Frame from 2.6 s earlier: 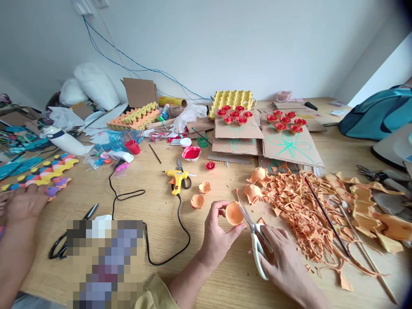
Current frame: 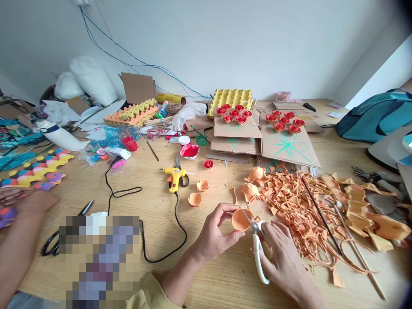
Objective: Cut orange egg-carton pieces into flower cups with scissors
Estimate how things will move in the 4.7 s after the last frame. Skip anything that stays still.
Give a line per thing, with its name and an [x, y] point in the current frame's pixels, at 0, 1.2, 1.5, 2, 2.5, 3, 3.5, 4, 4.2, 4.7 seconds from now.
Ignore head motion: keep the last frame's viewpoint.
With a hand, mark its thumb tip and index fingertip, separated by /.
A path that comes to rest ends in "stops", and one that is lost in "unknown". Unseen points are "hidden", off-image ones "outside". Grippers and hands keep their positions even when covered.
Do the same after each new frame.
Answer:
orange egg-carton cup: [241, 220] [242, 222] [239, 219] [240, 222] [238, 221] [234, 213] [240, 222] [249, 231] [250, 229] [235, 213]
white-handled scissors: [256, 233] [257, 233] [258, 234] [258, 236] [258, 235] [257, 232] [274, 224] [278, 224] [282, 222] [255, 231]
left hand: [244, 234]/[239, 212] [243, 235]/[240, 214] [239, 229]/[239, 211] [238, 229]/[240, 212] [234, 224]/[240, 212] [232, 222]/[238, 204] [231, 212]/[246, 226] [240, 221]/[259, 236] [244, 227]/[246, 232] [238, 224]/[236, 203]
right hand: [254, 246]/[259, 245] [255, 245]/[261, 247] [256, 246]/[266, 254] [258, 247]/[267, 255] [256, 245]/[267, 256] [255, 244]/[263, 253] [259, 239]/[260, 227] [259, 240]/[261, 229] [264, 234]/[264, 225] [253, 245]/[256, 242]

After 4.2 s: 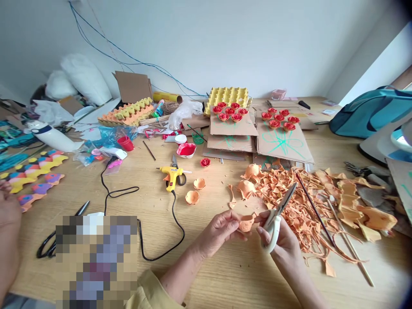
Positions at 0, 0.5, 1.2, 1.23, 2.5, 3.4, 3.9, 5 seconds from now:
orange egg-carton cup: [246, 224] [231, 210] [233, 213] [233, 214] [234, 213] [234, 214] [233, 213] [235, 216]
white-handled scissors: [276, 216] [251, 226] stops
left hand: [239, 223]/[242, 228] [234, 220]/[232, 199] [238, 227]/[233, 206] [238, 227]/[234, 206] [238, 227]/[236, 204] [239, 227]/[234, 207] stops
right hand: [259, 229]/[260, 220] [249, 240]/[252, 237] [251, 242]/[253, 240] [251, 241]/[252, 239] [250, 241]/[260, 248] [253, 241]/[261, 245] stops

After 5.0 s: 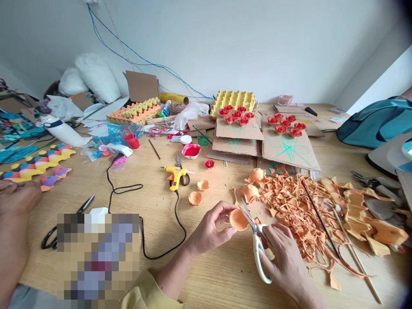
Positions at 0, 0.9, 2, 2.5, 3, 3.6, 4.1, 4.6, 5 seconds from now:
orange egg-carton cup: [239, 220] [236, 219] [229, 212] [224, 214] [229, 211] [235, 221] [233, 220] [241, 225] [233, 216]
white-handled scissors: [256, 233] [256, 235] [258, 227] [258, 227] [259, 230] [263, 229] [268, 222] [265, 218] [259, 221]
left hand: [238, 230]/[238, 213] [232, 225]/[235, 211] [230, 220]/[237, 201] [220, 209]/[235, 208] [238, 224]/[234, 202] [249, 235]/[235, 211] [244, 232]/[239, 213] [252, 234]/[250, 216] [245, 224]/[235, 210]
right hand: [255, 244]/[266, 252] [255, 245]/[267, 257] [257, 239]/[267, 252] [257, 238]/[266, 250] [257, 240]/[264, 250] [261, 236]/[264, 240] [265, 229]/[274, 240] [262, 225]/[271, 240] [257, 228]/[268, 240]

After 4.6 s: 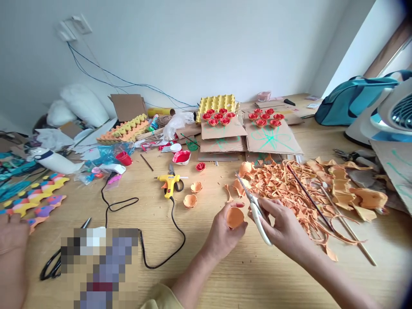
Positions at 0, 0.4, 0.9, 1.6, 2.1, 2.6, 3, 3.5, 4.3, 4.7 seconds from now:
orange egg-carton cup: [234, 217] [225, 210] [225, 204] [217, 208] [223, 212] [226, 211] [231, 215] [230, 215] [224, 208] [222, 204]
white-handled scissors: [254, 205] [252, 210] [250, 216] [244, 222] [244, 222] [246, 222] [248, 221] [248, 222] [253, 214] [248, 219]
left hand: [246, 224]/[242, 207] [237, 216]/[227, 204] [220, 207]/[226, 198] [231, 212]/[215, 201] [236, 218]/[225, 201] [238, 222]/[229, 206] [244, 230]/[237, 212] [242, 230]/[236, 213] [216, 203]/[231, 203] [227, 212]/[222, 197]
right hand: [252, 212]/[263, 225] [251, 218]/[262, 226] [249, 225]/[259, 231] [246, 235]/[251, 235] [244, 234]/[254, 239] [249, 232]/[253, 233] [249, 236]/[254, 232] [250, 236]/[257, 236] [252, 225]/[259, 232] [250, 232]/[255, 233]

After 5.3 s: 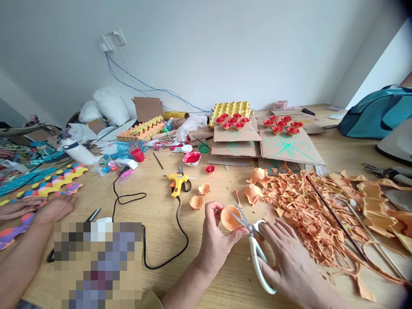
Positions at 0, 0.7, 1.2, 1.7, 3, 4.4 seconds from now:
orange egg-carton cup: [230, 218] [233, 213] [236, 220] [236, 221] [238, 221] [243, 218]
white-handled scissors: [252, 233] [256, 230] [254, 232] [257, 231] [262, 230] [264, 227]
left hand: [248, 229]/[225, 211] [241, 223]/[231, 199] [250, 230]/[234, 212] [249, 231]/[235, 212] [246, 234]/[240, 211] [245, 228]/[242, 209]
right hand: [253, 253]/[259, 246] [257, 244]/[265, 250] [256, 247]/[260, 242] [256, 247]/[265, 245] [263, 245]/[271, 246] [266, 241]/[272, 241]

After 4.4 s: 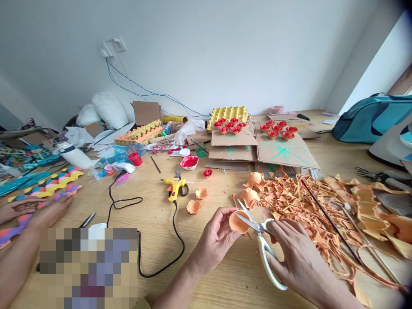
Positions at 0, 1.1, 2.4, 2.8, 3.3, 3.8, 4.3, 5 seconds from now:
orange egg-carton cup: [239, 222] [240, 224] [233, 216] [238, 223] [234, 219] stops
left hand: [242, 233]/[239, 214] [235, 229]/[237, 217] [230, 224]/[232, 210] [239, 234]/[240, 218] [230, 223]/[233, 213] [229, 223]/[235, 215] [229, 223]/[237, 214] [227, 219]/[236, 211]
right hand: [263, 246]/[269, 246] [263, 246]/[271, 249] [262, 248]/[275, 258] [265, 247]/[272, 250] [264, 249]/[274, 254] [263, 249]/[275, 257] [264, 247]/[270, 250] [265, 242]/[278, 252]

